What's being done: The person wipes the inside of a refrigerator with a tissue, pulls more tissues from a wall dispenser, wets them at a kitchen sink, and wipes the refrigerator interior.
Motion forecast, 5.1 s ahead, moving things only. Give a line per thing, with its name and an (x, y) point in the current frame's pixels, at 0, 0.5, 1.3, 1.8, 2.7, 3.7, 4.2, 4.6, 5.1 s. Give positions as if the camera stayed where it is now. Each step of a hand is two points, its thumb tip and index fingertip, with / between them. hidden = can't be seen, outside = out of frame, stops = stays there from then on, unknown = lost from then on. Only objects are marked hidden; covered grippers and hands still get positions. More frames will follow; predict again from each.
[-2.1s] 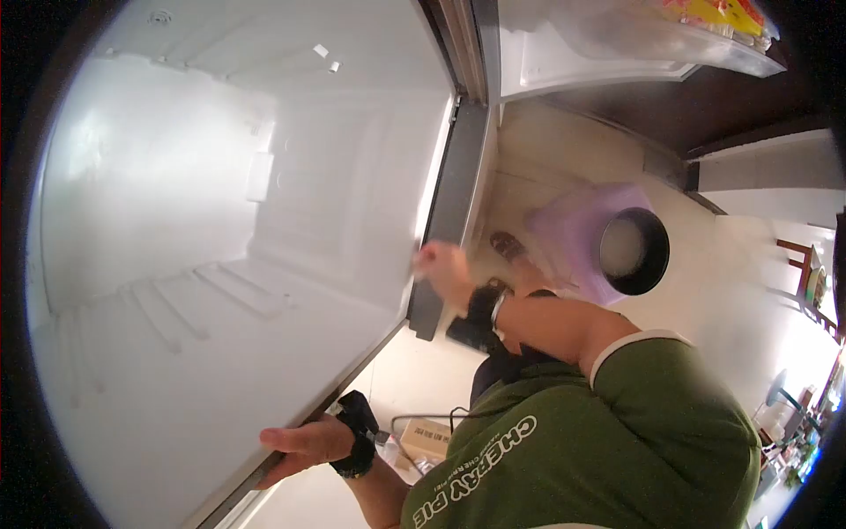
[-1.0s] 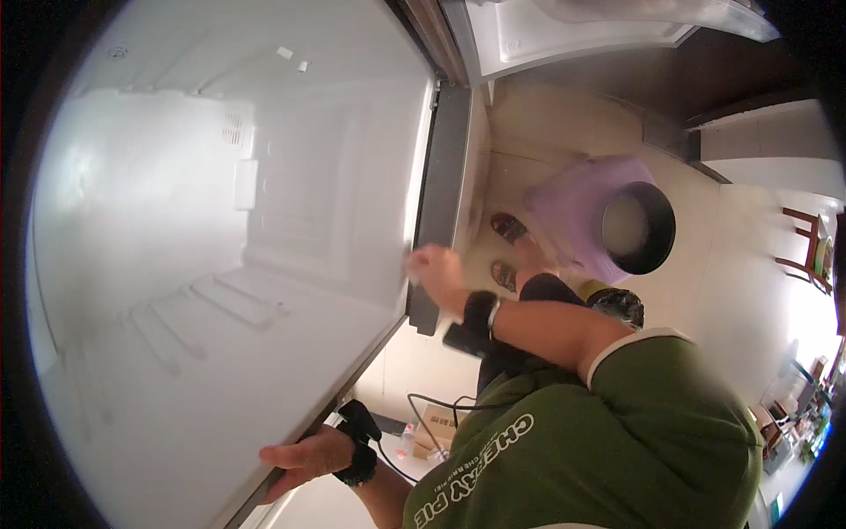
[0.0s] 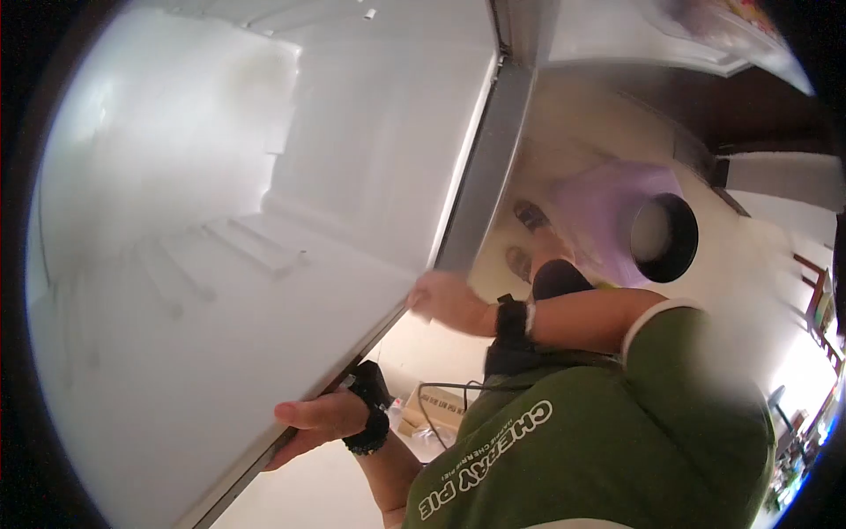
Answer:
small crumpled used tissue: (416, 304) (395, 273) (414, 309) (323, 343) (435, 233) (403, 209) (329, 248) (259, 314) (207, 247)
left hand: (264, 408)/(233, 444) (268, 411)/(242, 451) (269, 407)/(240, 450) (326, 477)/(263, 468) (406, 275)/(426, 241) (395, 257)/(381, 237) (371, 376)/(357, 353) outside (199, 470)/(195, 485)
right hand: (412, 303)/(417, 302) (400, 269)/(396, 273) (413, 308)/(411, 302) (337, 329)/(319, 319) (462, 196)/(419, 172) (422, 190)/(413, 173) (336, 245)/(327, 229) (278, 321)/(254, 315) (208, 241)/(204, 243)

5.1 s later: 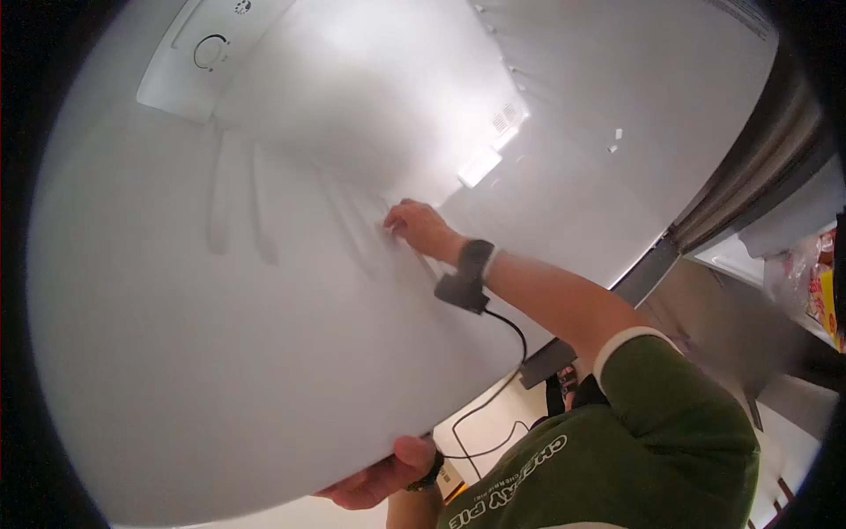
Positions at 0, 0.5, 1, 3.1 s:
small crumpled used tissue: (391, 230) (406, 213) (460, 282) hidden
left hand: (398, 439)/(340, 440) (413, 443)/(337, 492) (392, 440)/(311, 477) outside
right hand: (396, 227)/(390, 225) (405, 209)/(402, 205) (464, 283)/(455, 278) outside

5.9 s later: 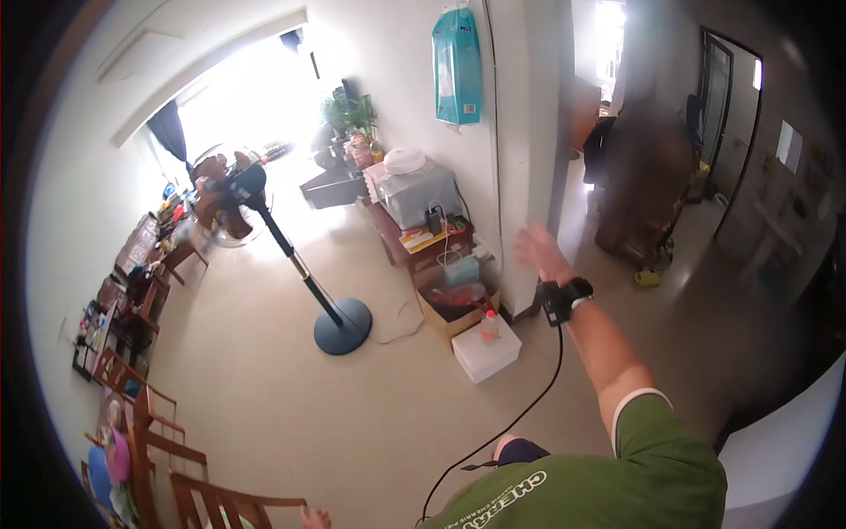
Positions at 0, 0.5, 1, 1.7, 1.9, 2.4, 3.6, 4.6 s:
single white tissue: hidden hidden hidden (448, 132) (445, 133) (441, 133) (444, 172) (407, 194)

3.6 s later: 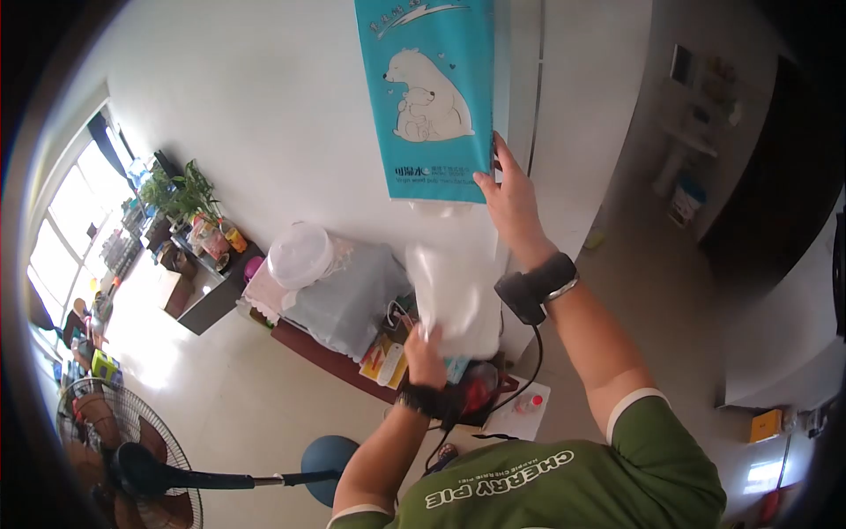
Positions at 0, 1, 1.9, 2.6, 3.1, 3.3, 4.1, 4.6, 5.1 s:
single white tissue: (452, 298) (404, 364) (420, 374) (382, 371) (489, 366) (586, 421) (748, 454) (784, 453) (805, 425)
bunch of white tissues: hidden hidden (414, 321) (425, 234) (534, 353) (616, 397) (720, 526) outside hidden
left hand: (434, 331)/(437, 324) (383, 371)/(382, 357) (386, 334)/(407, 330) (364, 369)/(369, 361) (489, 371)/(494, 357) (603, 437)/(623, 418) (757, 439)/(757, 441) (796, 441)/(791, 447) (811, 417)/(809, 419)
right hand: (479, 173)/(498, 138) (423, 225)/(433, 203) (426, 349)/(421, 348) (437, 268)/(433, 258) (541, 375)/(536, 374) (621, 414)/(601, 427) outside/(719, 528) unknown

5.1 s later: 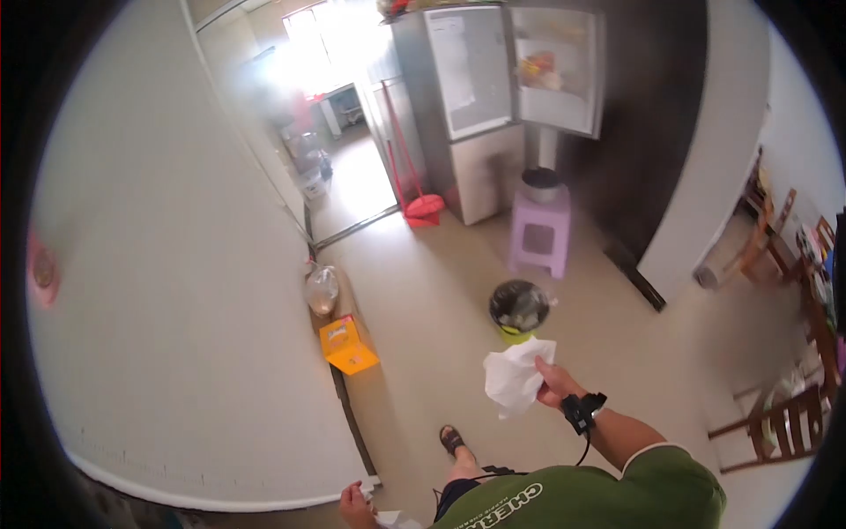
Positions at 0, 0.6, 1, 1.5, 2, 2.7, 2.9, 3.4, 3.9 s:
single white tissue: (391, 517) (336, 240) (307, 225) (315, 153) (312, 149) (327, 113) (327, 106) (327, 95) (320, 82)
bunch of white tissues: (516, 376) (431, 197) (367, 159) (345, 130) (332, 117) (339, 103) (334, 99) (334, 89) (343, 79)
left hand: (357, 486)/(361, 481) (337, 222)/(339, 221) (298, 214)/(299, 214) (315, 145)/(317, 147) (309, 145)/(309, 146) (331, 106)/(334, 109) (327, 101)/(330, 104) (327, 92)/(328, 93) (320, 78)/(321, 78)
right hand: (537, 356)/(525, 356) (443, 188)/(438, 191) (374, 153)/(372, 156) (350, 124)/(348, 126) (337, 112)/(336, 114) (342, 101)/(342, 103) (336, 96)/(336, 98) (338, 88)/(338, 89) (345, 78)/(345, 78)

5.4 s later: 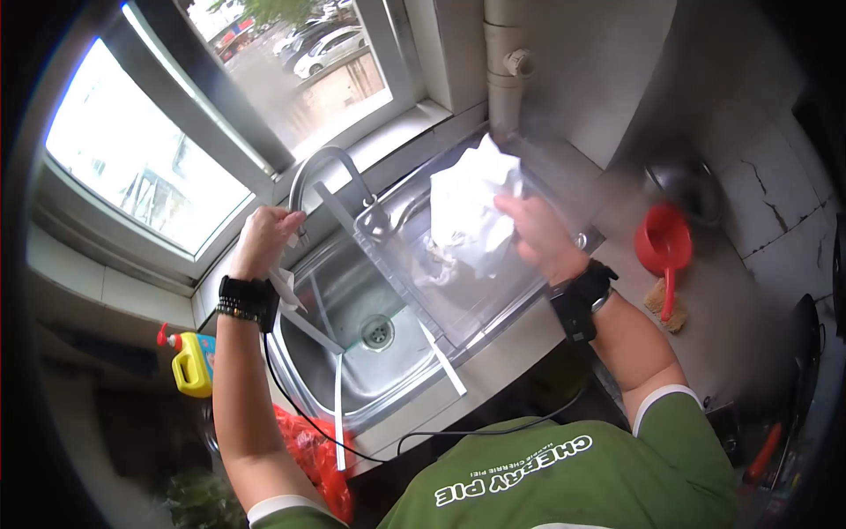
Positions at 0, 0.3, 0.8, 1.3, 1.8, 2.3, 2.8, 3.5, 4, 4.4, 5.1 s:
single white tissue: (287, 290) (333, 280) (305, 262) (330, 265) (349, 268) (363, 269) (355, 271) (353, 268) (346, 274) (342, 280) (314, 320)
bunch of white tissues: (473, 205) (441, 234) (414, 236) (435, 235) (421, 234) (421, 237) (409, 234) (421, 229) (442, 247) (443, 242) (464, 227)
curved steel faucet spout: (317, 155) (335, 153) (370, 143) stops
chrome faucet handle: (370, 229) (370, 229) (370, 229) (357, 221) (360, 224) (358, 225) (355, 224) (354, 220) (356, 224) (356, 225) (357, 233)
left hand: (299, 215)/(291, 230) (348, 197)/(341, 218) (332, 203)/(331, 212) (353, 228)/(360, 220) (357, 233)/(363, 225) (361, 231)/(360, 230) (353, 226)/(355, 222) (351, 220)/(351, 218) (352, 232)/(359, 223) (352, 240)/(363, 221) (300, 262)/(304, 242)
right hand: (497, 201)/(483, 185) (460, 224)/(447, 211) (434, 217)/(427, 211) (450, 223)/(447, 213) (439, 222)/(436, 213) (440, 215)/(431, 207) (422, 204)/(419, 201) (426, 210)/(419, 195) (452, 221)/(442, 216) (458, 216)/(449, 210) (455, 196)/(450, 212)

